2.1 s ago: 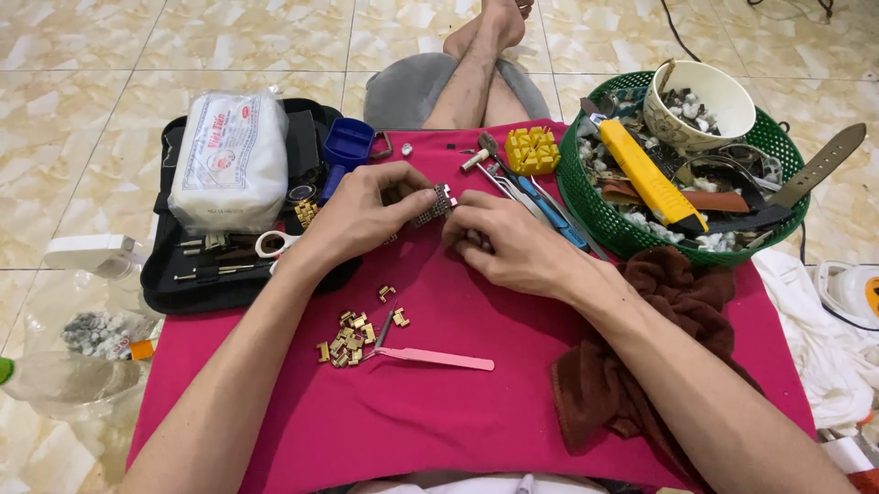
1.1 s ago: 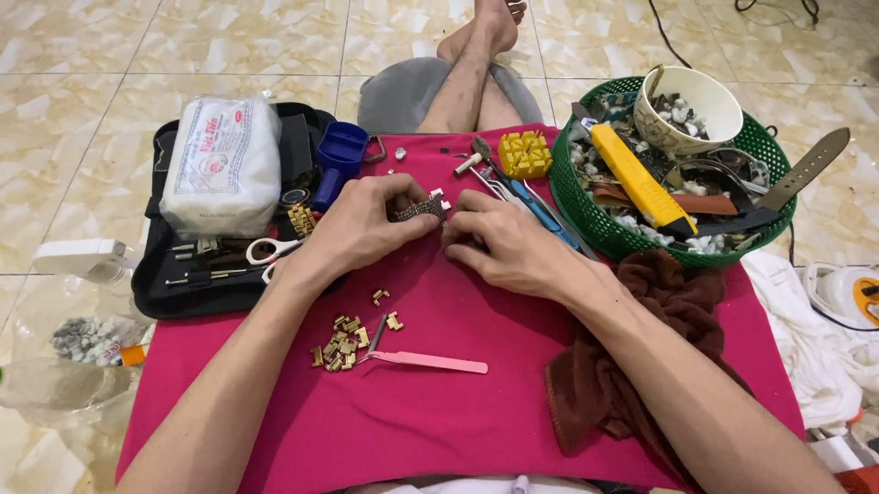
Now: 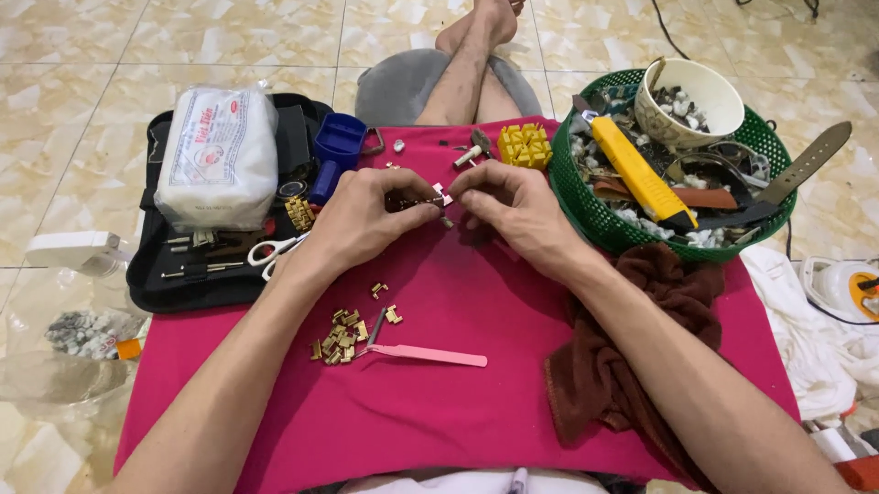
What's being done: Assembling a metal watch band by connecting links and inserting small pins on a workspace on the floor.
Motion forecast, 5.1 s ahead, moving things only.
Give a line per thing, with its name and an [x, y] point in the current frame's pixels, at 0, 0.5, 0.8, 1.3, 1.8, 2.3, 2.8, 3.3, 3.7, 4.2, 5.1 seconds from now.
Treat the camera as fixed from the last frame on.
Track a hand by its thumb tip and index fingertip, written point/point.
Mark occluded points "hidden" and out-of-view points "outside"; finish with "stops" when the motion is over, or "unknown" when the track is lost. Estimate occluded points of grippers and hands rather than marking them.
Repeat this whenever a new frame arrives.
left hand: [434, 211]/[438, 199] [432, 210]/[430, 197] [424, 204]/[424, 190] [425, 197]/[429, 184] [434, 208]/[441, 193] [437, 213]/[448, 198] [444, 214]/[451, 200] [444, 212]/[449, 199] [438, 208]/[442, 200] [439, 209]/[442, 199] [440, 215]/[442, 210]
right hand: [463, 203]/[448, 192] [469, 196]/[454, 192] [464, 205]/[445, 181] [458, 209]/[444, 186] [463, 206]/[457, 193] [456, 209]/[451, 194] [451, 216]/[449, 202] [453, 214]/[448, 201] [457, 208]/[455, 188] [462, 199]/[449, 178] [454, 190]/[451, 176]

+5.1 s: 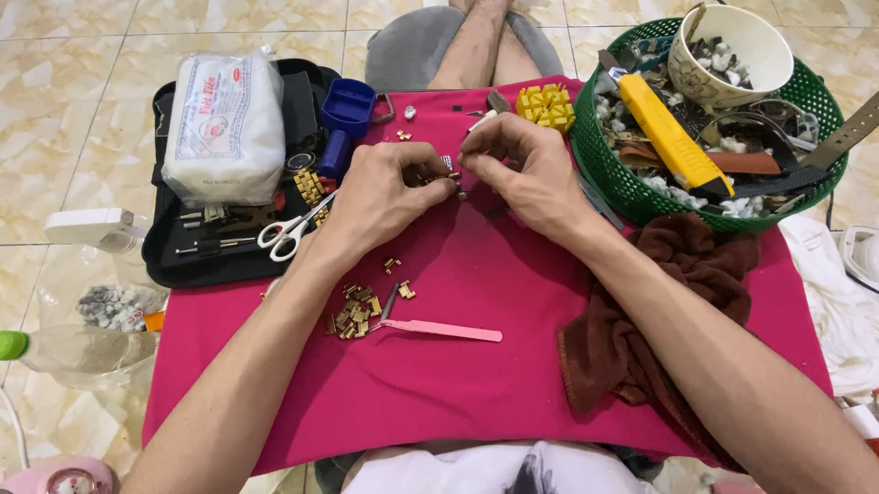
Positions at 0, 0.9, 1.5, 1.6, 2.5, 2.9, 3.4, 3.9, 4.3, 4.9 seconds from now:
left hand: [450, 185]/[452, 179] [450, 184]/[452, 176] [448, 187]/[451, 178] [450, 188]/[452, 177] [462, 185]/[462, 182] [461, 184]/[460, 179] [454, 176]/[454, 168] [449, 168]/[456, 163] [448, 172]/[457, 164] [456, 176]/[467, 164]
right hand: [465, 158]/[462, 143] [479, 164]/[470, 151] [478, 180]/[461, 175] [485, 176]/[460, 176] [481, 168]/[467, 160] [482, 181]/[452, 163] [479, 157]/[470, 135] [480, 149]/[482, 139] [482, 146]/[492, 128] [475, 156]/[482, 138]

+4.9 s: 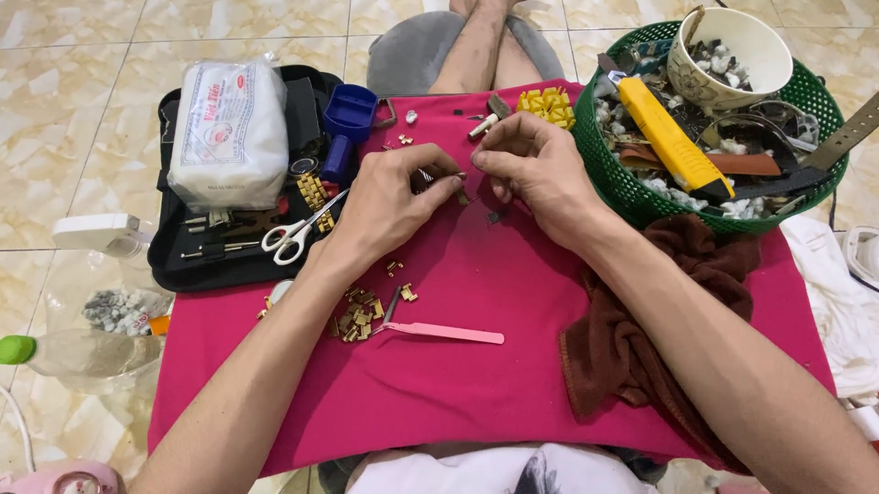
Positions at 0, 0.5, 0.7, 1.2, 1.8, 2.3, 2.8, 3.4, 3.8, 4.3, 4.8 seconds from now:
right hand: [476, 160]/[483, 142] [476, 163]/[483, 153] [478, 178]/[478, 168] [472, 192]/[459, 161] [475, 169]/[467, 149] [480, 157]/[464, 152] [475, 152]/[458, 153] [470, 157]/[454, 149] [469, 169]/[456, 148] [470, 162]/[462, 155] [472, 178]/[463, 155]

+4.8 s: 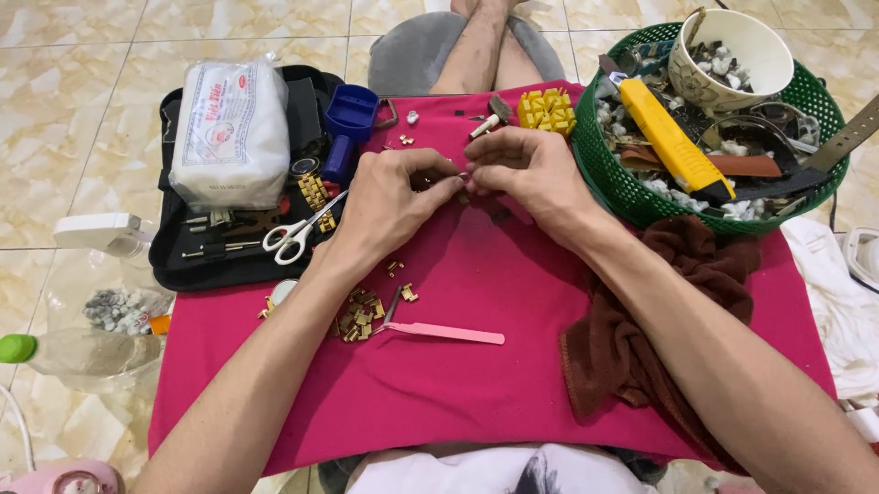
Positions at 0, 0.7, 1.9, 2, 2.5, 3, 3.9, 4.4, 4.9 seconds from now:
metal link watch band: [439, 178] [438, 177] [438, 179] [438, 180] [435, 182] [452, 179] [458, 181] stops
right hand: [474, 178]/[464, 154] [476, 157]/[466, 142] [499, 154]/[482, 146] [503, 155]/[490, 149] [473, 166]/[466, 160] [472, 179]/[464, 169] [464, 170]/[461, 157] [469, 184]/[465, 178] [469, 178]/[463, 147]

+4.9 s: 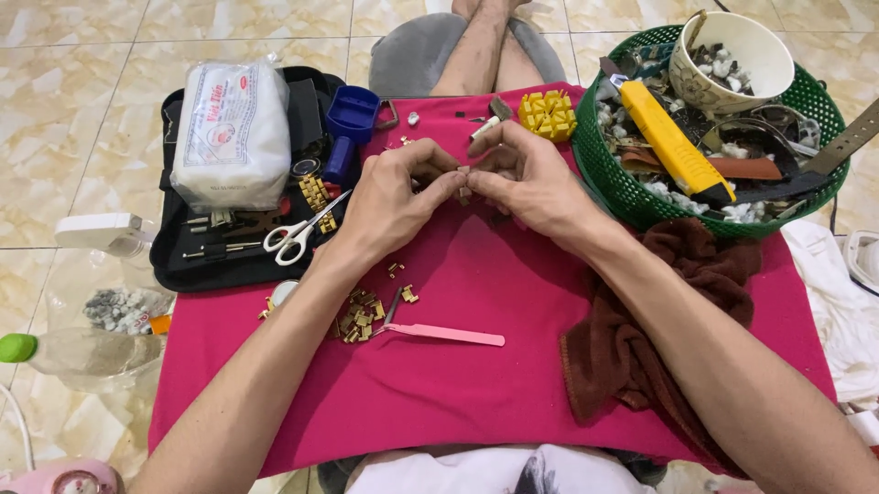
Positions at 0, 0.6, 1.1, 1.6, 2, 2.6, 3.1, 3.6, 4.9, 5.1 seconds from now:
metal link watch band: [461, 180] [455, 186] [444, 190] [438, 179] stops
thin metal pin: [479, 201] [479, 201] [479, 201] [479, 201] [477, 194] [475, 184] [473, 177] [472, 177] hidden hidden
left hand: [460, 176]/[465, 168] [465, 192]/[469, 185] [465, 194]/[465, 186] [455, 182]/[462, 170] [455, 181]/[460, 173] [459, 184]/[464, 177] [460, 190]/[469, 182] [459, 187]/[468, 180] [459, 182]/[462, 177] [460, 182]/[461, 177]
right hand: [469, 181]/[464, 149] [477, 177]/[460, 163] [493, 145]/[493, 122] [498, 178]/[490, 173] [476, 200]/[478, 193] [490, 154]/[475, 140] [486, 158]/[474, 148] [482, 162]/[468, 148] [500, 155]/[508, 149] [501, 155]/[507, 150]

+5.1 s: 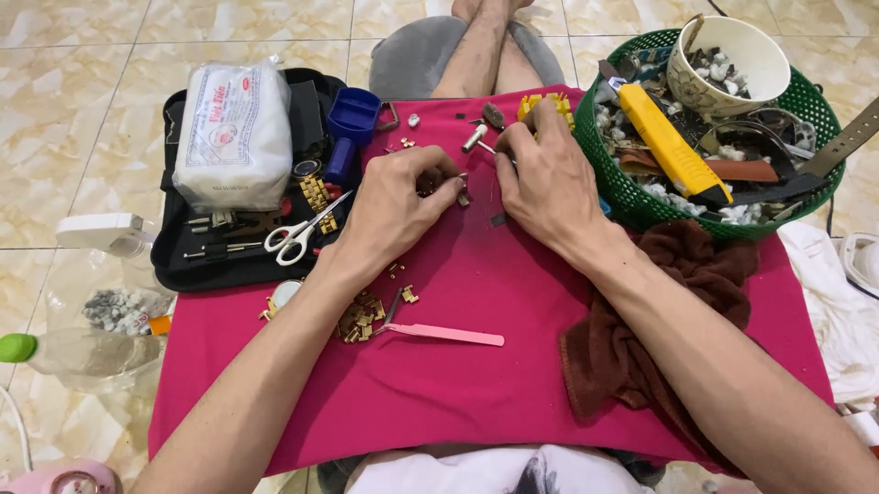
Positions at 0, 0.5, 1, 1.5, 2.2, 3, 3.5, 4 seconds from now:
small watchmaker's hammer: [486, 145] [486, 144] [489, 148] [484, 153] [480, 160] [484, 162] [493, 138] [503, 163]
right hand: [501, 155]/[507, 150] [506, 146]/[499, 147] [503, 147]/[501, 155] [500, 150]/[500, 161] [491, 158]/[497, 168] [498, 161]/[503, 172] [505, 146]/[503, 155] [502, 174]/[479, 157]

